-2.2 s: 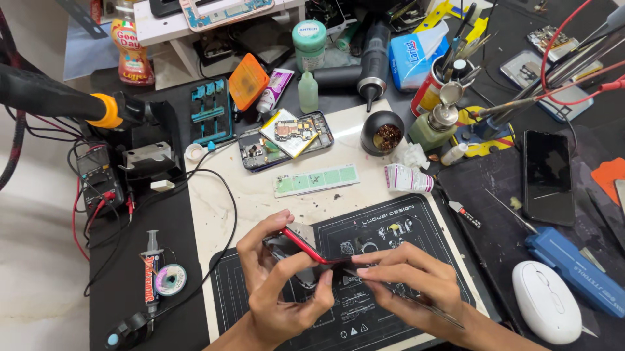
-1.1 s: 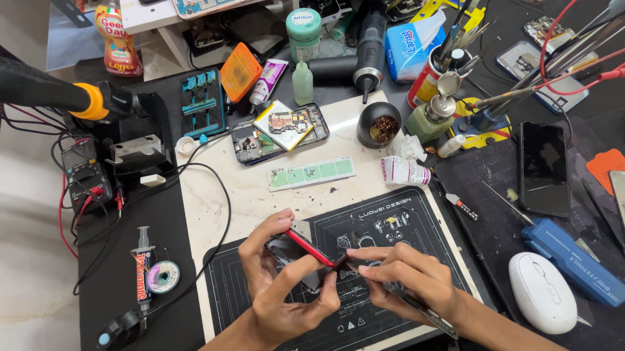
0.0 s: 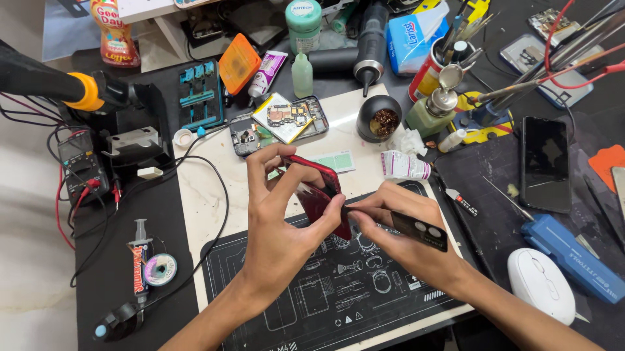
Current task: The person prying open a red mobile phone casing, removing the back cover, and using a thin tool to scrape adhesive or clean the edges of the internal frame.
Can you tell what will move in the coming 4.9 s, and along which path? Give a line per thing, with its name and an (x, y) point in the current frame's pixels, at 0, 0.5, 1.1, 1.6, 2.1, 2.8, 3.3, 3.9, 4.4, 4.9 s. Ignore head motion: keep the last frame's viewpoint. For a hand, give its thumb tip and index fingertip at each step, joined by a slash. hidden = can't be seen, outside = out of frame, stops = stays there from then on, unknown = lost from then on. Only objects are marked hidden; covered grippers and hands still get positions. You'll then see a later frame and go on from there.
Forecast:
red phone frame: (322, 193) (329, 200) (347, 211) (345, 209) (335, 233) (331, 243) (332, 248) stops
phone back cover with grey inside: (312, 203) (320, 213) (336, 228) (333, 230) (318, 249) (313, 259) (312, 264) stops
flat metal pry tool with black handle: (400, 224) (407, 243) (413, 263) (398, 274) (543, 128) (467, 60) (525, 146) (425, 281) (417, 280) (413, 282)
left hand: (338, 203)/(318, 189) (352, 219)/(336, 200) (366, 245)/(360, 224) (362, 246)/(359, 221) (353, 257)/(345, 240) (349, 264)/(342, 250) (348, 266)/(341, 254) (345, 271)/(342, 260) stops
right hand: (356, 220)/(354, 208) (365, 234)/(362, 222) (377, 252)/(374, 233) (371, 263)/(363, 246) (489, 132)/(489, 116) (456, 82)/(465, 82) (462, 144)/(465, 130) (385, 273)/(380, 259) (378, 272)/(374, 255) (375, 271)/(373, 253)

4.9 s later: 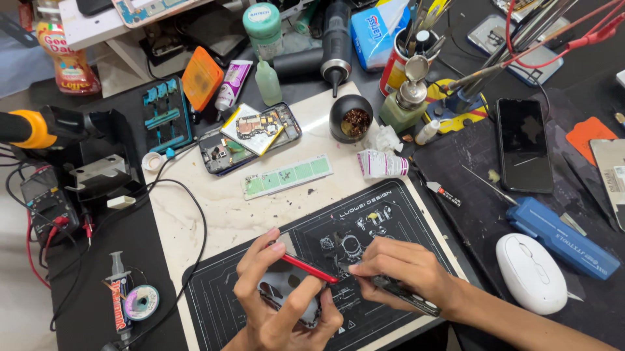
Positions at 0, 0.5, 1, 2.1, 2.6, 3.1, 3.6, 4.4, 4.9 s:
red phone frame: (310, 270) (308, 267) (311, 260) (286, 214) (266, 208) (261, 202) (257, 200) (259, 207) (282, 220)
phone back cover with grey inside: (290, 287) (289, 285) (291, 283) (278, 229) (259, 219) (258, 219) (255, 221) (256, 227) (274, 243)
flat metal pry tool with black handle: (395, 290) (393, 287) (388, 279) (381, 243) (356, 230) (350, 230) (334, 228) (344, 209) (368, 250)
left hand: (326, 289)/(318, 278) (324, 289)/(319, 274) (324, 289)/(319, 270) (290, 231)/(269, 216) (257, 198)/(233, 198) (256, 201)/(233, 198) (260, 205)/(236, 200) (267, 214)/(242, 211) (313, 246)/(288, 236)
right hand: (358, 282)/(352, 265) (355, 281)/(352, 262) (353, 280)/(350, 262) (345, 246)/(341, 236) (321, 227)/(323, 219) (316, 225)/(315, 213) (319, 232)/(313, 215) (314, 229)/(310, 215) (344, 258)/(333, 241)

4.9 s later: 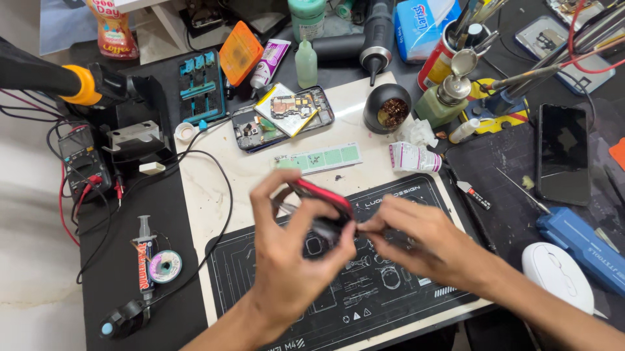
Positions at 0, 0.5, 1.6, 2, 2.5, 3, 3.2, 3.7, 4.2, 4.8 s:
red phone frame: (322, 198) (345, 237) (340, 252) (340, 253) (333, 257) (332, 272) (334, 270) (337, 269) (340, 266) (338, 254)
phone back cover with grey inside: (312, 220) (328, 255) (323, 270) (323, 269) (319, 270) (319, 280) (319, 279) stops
flat metal pry tool with black handle: (402, 240) (413, 271) (538, 44) (485, 47) (538, 168) (432, 287) (424, 285) (413, 278) stops
left hand: (350, 229)/(328, 215) (365, 258)/(356, 245) (358, 271)/(347, 259) (359, 272)/(346, 263) (357, 276)/(339, 264) (354, 282)/(337, 277) (353, 284)/(340, 274) (359, 283)/(342, 275) (357, 281)/(345, 271) (354, 275)/(345, 258)
right hand: (375, 246)/(368, 227) (386, 261)/(381, 242) (510, 63)/(517, 58) (472, 69)/(486, 64) (472, 162)/(478, 148) (399, 276)/(394, 260) (395, 275)/(387, 260) (383, 274)/(378, 255) (383, 270)/(380, 254) (383, 266)/(384, 255)

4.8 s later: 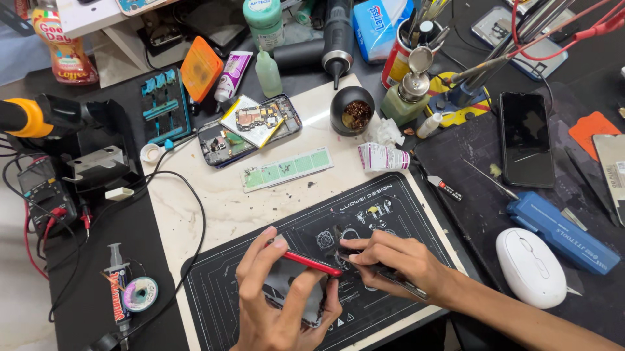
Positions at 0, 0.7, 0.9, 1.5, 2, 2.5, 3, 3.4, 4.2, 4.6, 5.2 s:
red phone frame: (311, 263) (317, 244) (316, 239) (326, 218) (340, 200) (339, 219) (333, 222) stops
phone back cover with grey inside: (294, 287) (300, 272) (299, 271) (306, 267) (241, 236) (239, 239) (245, 243) (250, 243) (273, 255) (275, 247) (254, 248)
flat metal pry tool with black handle: (389, 275) (384, 265) (377, 263) (370, 259) (378, 218) (365, 205) (374, 212) (400, 211) (383, 219) stops
left hand: (329, 283)/(316, 267) (329, 279)/(325, 253) (329, 278)/(323, 250) (335, 270)/(303, 208) (250, 223)/(227, 177) (251, 222)/(263, 216) (253, 228)/(256, 199) (257, 229)/(263, 208) (278, 246)/(273, 214) (272, 235)/(268, 208) (245, 226)/(228, 202)
right hand: (359, 270)/(358, 259) (356, 264)/(354, 250) (356, 267)/(353, 252) (344, 259)/(333, 241) (348, 220)/(347, 212) (343, 220)/(348, 218) (351, 223)/(355, 218) (375, 229)/(384, 220) (391, 204)/(413, 208) (394, 202)/(406, 200) (400, 202)/(390, 184)

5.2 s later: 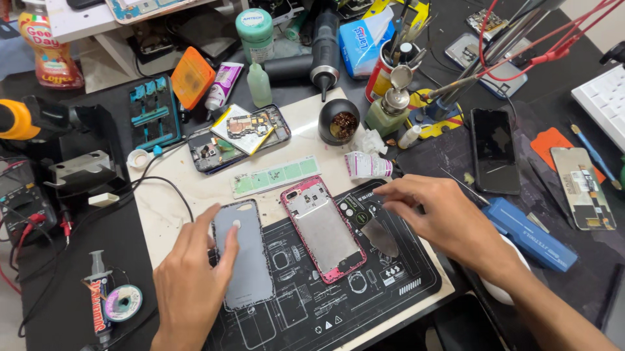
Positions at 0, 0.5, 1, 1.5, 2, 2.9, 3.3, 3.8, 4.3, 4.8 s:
red phone frame: (323, 229) (323, 229) (324, 232) (325, 234) (323, 260) (318, 270) stops
phone back cover with grey inside: (242, 254) (229, 250) stops
thin silver craft knife: hidden hidden hidden hidden (431, 127) (461, 257) (404, 315) (398, 325) (422, 307) (438, 306)
left hand: (232, 233)/(215, 209) (298, 263)/(277, 213) (346, 294)/(323, 189) (344, 290)/(320, 193) (340, 318)/(313, 224) (348, 325)/(299, 236) (346, 330)/(302, 235) (346, 327)/(302, 236) (300, 328)/(306, 239) (303, 314)/(338, 249)
right hand: (385, 207)/(375, 190) (463, 187)/(456, 170) (440, 70)/(440, 35) (430, 21)/(433, 29) (480, 84)/(485, 87) (425, 242)/(414, 242) (384, 304)/(383, 293) (374, 314)/(381, 304) (394, 292)/(396, 277) (404, 284)/(406, 267)

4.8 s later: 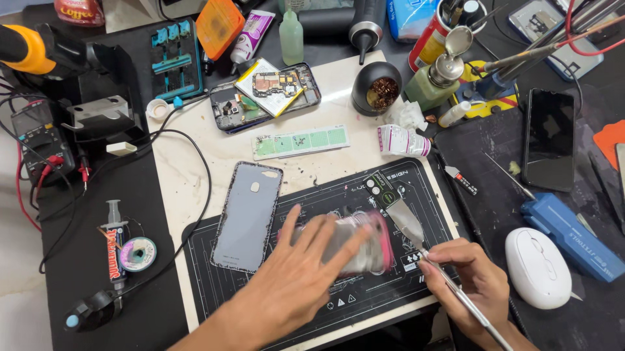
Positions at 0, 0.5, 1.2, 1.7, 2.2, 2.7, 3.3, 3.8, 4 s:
red phone frame: (340, 245) (345, 264) (337, 248) (335, 248) stops
thin silver craft knife: (461, 296) (435, 298) (417, 309) (415, 310) (413, 305) (399, 282) (405, 289) stops
left hand: (319, 285)/(364, 226) outside/(373, 242) (371, 309)/(325, 211) (366, 304)/(322, 212) (365, 304)/(320, 211) stops
right hand: (427, 269)/(432, 253) (406, 282)/(408, 267) (393, 295)/(399, 287) (383, 291)/(391, 282) (382, 289)/(390, 278) (369, 269)/(374, 257) (372, 274)/(380, 266) stops

